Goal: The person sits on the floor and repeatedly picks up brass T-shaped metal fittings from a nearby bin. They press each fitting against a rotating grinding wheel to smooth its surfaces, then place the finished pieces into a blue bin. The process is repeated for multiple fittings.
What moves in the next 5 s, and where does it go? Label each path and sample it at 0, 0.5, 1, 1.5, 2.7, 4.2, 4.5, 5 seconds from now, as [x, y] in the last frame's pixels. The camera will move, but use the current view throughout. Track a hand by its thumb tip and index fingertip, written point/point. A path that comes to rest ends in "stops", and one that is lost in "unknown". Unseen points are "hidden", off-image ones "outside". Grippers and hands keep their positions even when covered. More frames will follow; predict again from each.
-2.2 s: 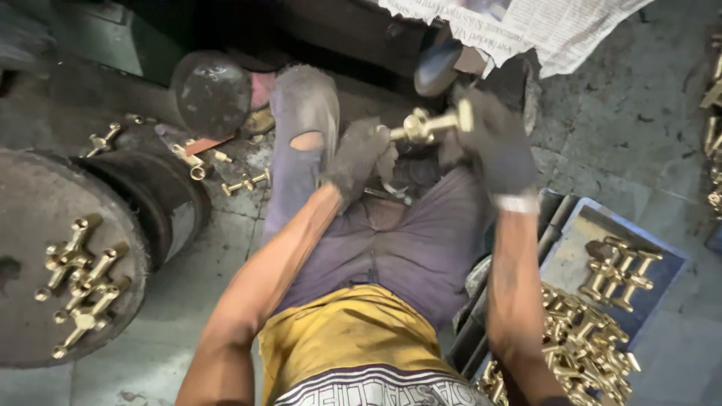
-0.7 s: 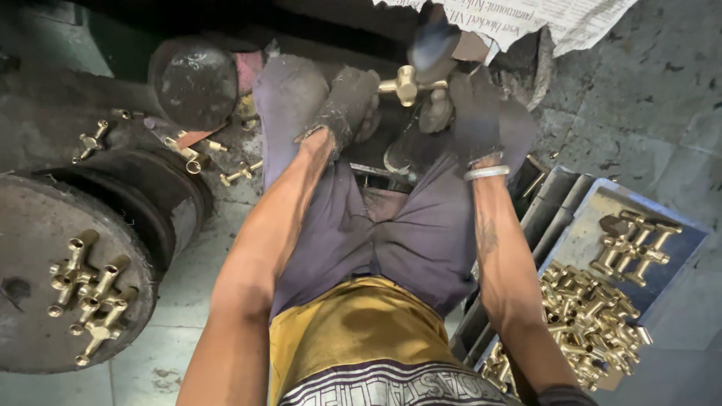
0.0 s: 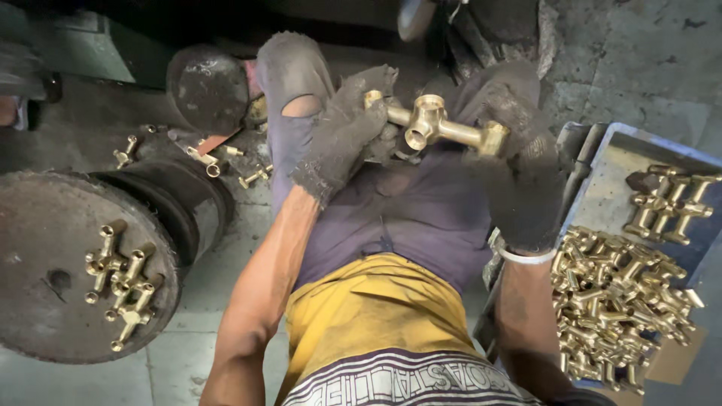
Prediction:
brass T-shaped fitting: [426, 122] [462, 168] [425, 152] [441, 141] [421, 67] [427, 63] [428, 66] [416, 72]
left hand: [383, 110]/[388, 75] [411, 178]/[416, 146] [387, 97]/[399, 101] [404, 166]/[413, 148] [423, 92]/[425, 86] [434, 88]/[432, 84] [435, 91]/[434, 81] [441, 103]/[432, 98]
right hand: [489, 151]/[500, 130] [436, 199]/[434, 175] [473, 171]/[462, 160] [479, 131]/[515, 110] [446, 41]/[449, 34] [458, 33]/[462, 15] [455, 34]/[461, 20] [421, 65]/[426, 48]

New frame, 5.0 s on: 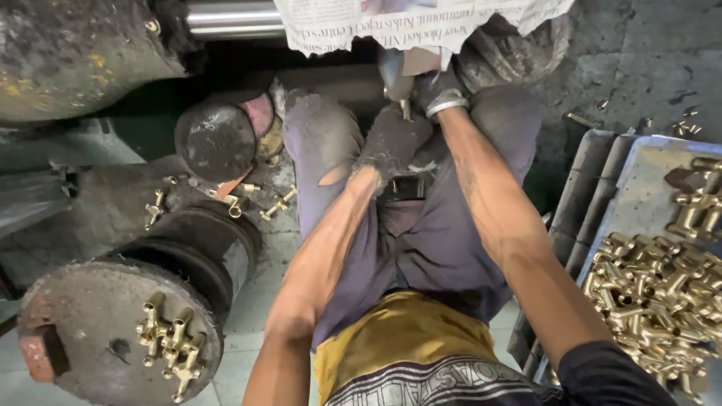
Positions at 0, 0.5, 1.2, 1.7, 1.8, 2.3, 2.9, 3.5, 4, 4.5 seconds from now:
brass T-shaped fitting: [403, 95] [416, 99] [406, 96] [440, 190] [443, 212] [443, 254] [484, 262] [446, 191] [411, 96] [405, 97]
left hand: [430, 134]/[421, 129] [424, 125]/[421, 120] [432, 127]/[424, 129] [419, 181]/[418, 201] [403, 177]/[420, 202] [430, 216]/[451, 232] [412, 280]/[413, 249] [389, 186]/[390, 158] [366, 81]/[371, 67] [372, 79]/[373, 67]
right hand: [410, 76]/[412, 56] [444, 50]/[454, 18] [412, 84]/[415, 64] [506, 166]/[513, 163] [515, 183]/[518, 200] [472, 281]/[544, 243] [467, 282]/[463, 250] [471, 198]/[474, 200] [438, 103]/[441, 96] [429, 102]/[428, 101]

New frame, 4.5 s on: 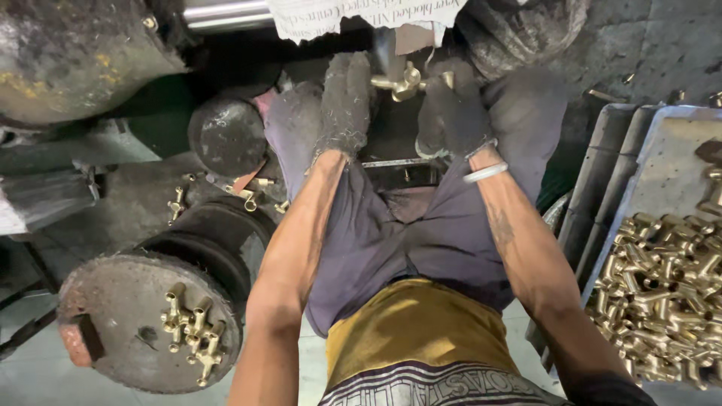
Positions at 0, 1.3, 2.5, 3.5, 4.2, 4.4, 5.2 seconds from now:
brass T-shaped fitting: [406, 82] [377, 100] [369, 129] [369, 81] [400, 111] [398, 93] [396, 80]
left hand: [366, 65]/[368, 52] [334, 111]/[329, 84] [339, 118]/[351, 120] [338, 87]/[330, 79] [352, 119]/[344, 89] [354, 83]/[349, 58] [353, 63]/[356, 56]
right hand: [434, 86]/[433, 85] [435, 75]/[433, 80] [399, 98]/[404, 90] [413, 62]/[411, 65] [434, 114]/[429, 99] [433, 98]/[432, 85] [429, 93]/[430, 84]

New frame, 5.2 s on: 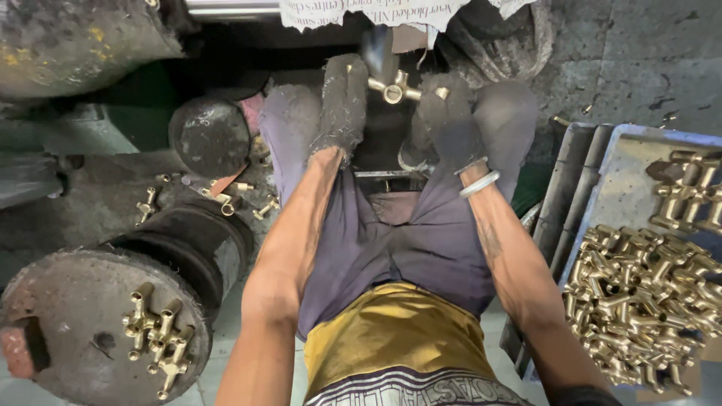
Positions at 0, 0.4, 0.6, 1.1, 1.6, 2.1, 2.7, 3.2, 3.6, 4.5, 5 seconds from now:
brass T-shaped fitting: [396, 89] [413, 142] [428, 191] [455, 246] [443, 234] [465, 254] [418, 167] [408, 100] [402, 85] [385, 78] [377, 137]
left hand: [358, 69]/[360, 64] [372, 128]/[363, 94] [376, 201]/[369, 162] [408, 242]/[404, 192] [401, 271]/[372, 220] [426, 289]/[428, 264] [375, 132]/[392, 134] [383, 79]/[397, 96] [381, 65]/[400, 77] [384, 102]/[382, 108] [332, 136]/[332, 122]
right hand: [426, 104]/[427, 96] [441, 145]/[444, 134] [443, 196]/[448, 184] [440, 225]/[469, 213] [451, 215]/[493, 183] [455, 285]/[448, 254] [462, 207]/[481, 179] [435, 122]/[438, 100] [424, 105]/[422, 82] [409, 37]/[413, 21] [432, 149]/[433, 127]

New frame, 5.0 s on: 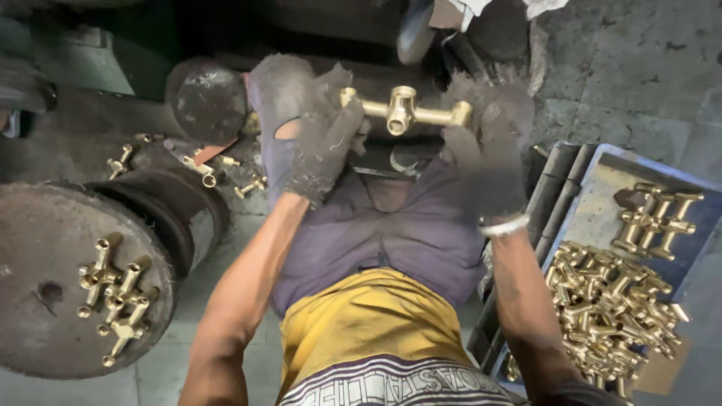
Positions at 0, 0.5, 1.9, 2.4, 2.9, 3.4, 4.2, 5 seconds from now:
brass T-shaped fitting: [400, 111] [397, 60] [417, 137] [392, 68] [391, 59] [391, 59] [427, 144] [406, 79]
left hand: [357, 102]/[356, 92] [364, 58]/[357, 41] [377, 129]/[384, 103] [364, 66]/[356, 51] [360, 55]/[355, 41] [361, 53]/[353, 43] [384, 150]/[378, 106] [418, 78]/[412, 36]
right hand: [454, 128]/[457, 109] [440, 58]/[439, 54] [472, 156]/[478, 161] [432, 74]/[427, 70] [425, 66]/[426, 73] [425, 64]/[425, 66] [488, 156]/[486, 148] [387, 100]/[391, 99]

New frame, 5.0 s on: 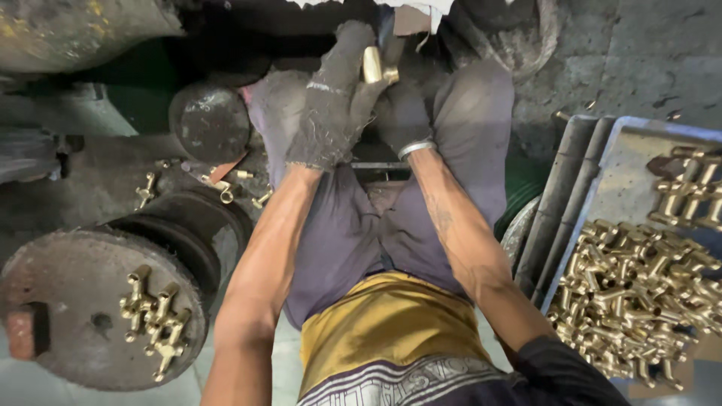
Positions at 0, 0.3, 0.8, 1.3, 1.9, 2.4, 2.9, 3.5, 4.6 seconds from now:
brass T-shaped fitting: [381, 72] [387, 68] [385, 78] [406, 125] [398, 73] [405, 70] [402, 70] [431, 212] [383, 66]
left hand: [382, 80]/[365, 35] [389, 57]/[376, 11] [377, 37]/[369, 43] [358, 120]/[355, 84] [358, 56]/[354, 30] [366, 44]/[367, 36] [371, 42]/[370, 66] [389, 229]/[373, 169] [343, 42]/[345, 39]
right hand: [373, 93]/[378, 90] [376, 105]/[372, 93] [397, 101]/[383, 104] [444, 142]/[437, 133] [424, 84]/[430, 65] [432, 72]/[436, 64] [426, 73]/[430, 90] [443, 213]/[453, 206] [415, 85]/[424, 74]

